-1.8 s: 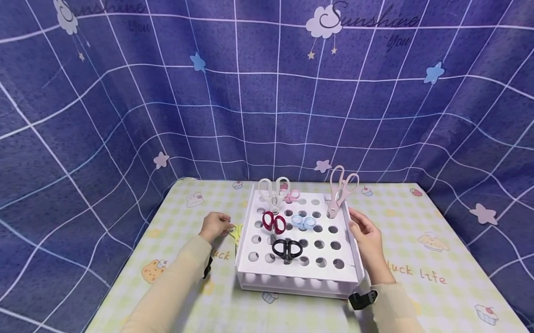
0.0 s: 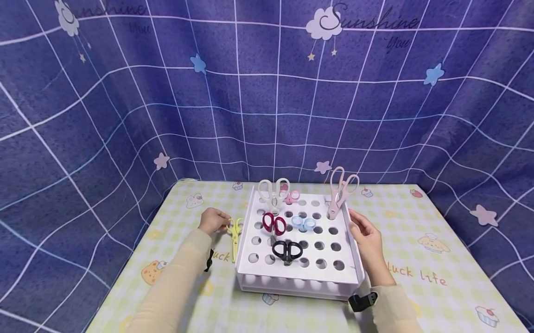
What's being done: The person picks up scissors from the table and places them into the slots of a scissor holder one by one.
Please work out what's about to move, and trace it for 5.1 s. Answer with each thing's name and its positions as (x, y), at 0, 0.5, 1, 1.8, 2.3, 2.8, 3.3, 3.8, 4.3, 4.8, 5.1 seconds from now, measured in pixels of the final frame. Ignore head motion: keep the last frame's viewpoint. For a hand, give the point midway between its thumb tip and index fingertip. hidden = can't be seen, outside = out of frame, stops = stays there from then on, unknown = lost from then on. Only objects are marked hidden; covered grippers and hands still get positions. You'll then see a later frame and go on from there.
yellow scissors: (235, 235) (236, 227) (234, 213) (234, 197) (234, 190) (236, 183) (238, 176) (245, 178) (256, 182) (272, 185) (282, 189)
left hand: (224, 221) (225, 212) (222, 197) (222, 181) (223, 174) (224, 167) (225, 161) (232, 162) (244, 165) (259, 168) (271, 171)

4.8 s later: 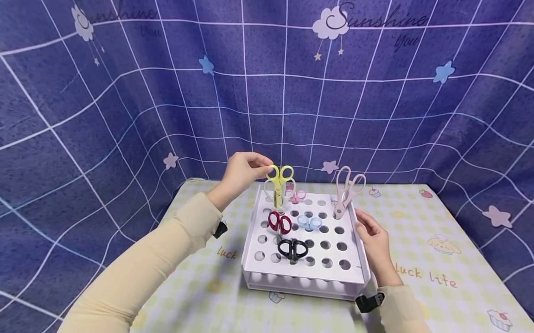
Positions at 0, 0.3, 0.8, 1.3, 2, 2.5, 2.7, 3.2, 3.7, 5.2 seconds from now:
yellow scissors: (279, 184) (289, 188) (305, 198) (318, 206) (336, 215) (342, 221) (344, 223) (346, 228) (346, 232) (346, 240)
left hand: (266, 167) (277, 170) (293, 180) (306, 191) (322, 202) (328, 209) (331, 210) (334, 218) (332, 223) (332, 235)

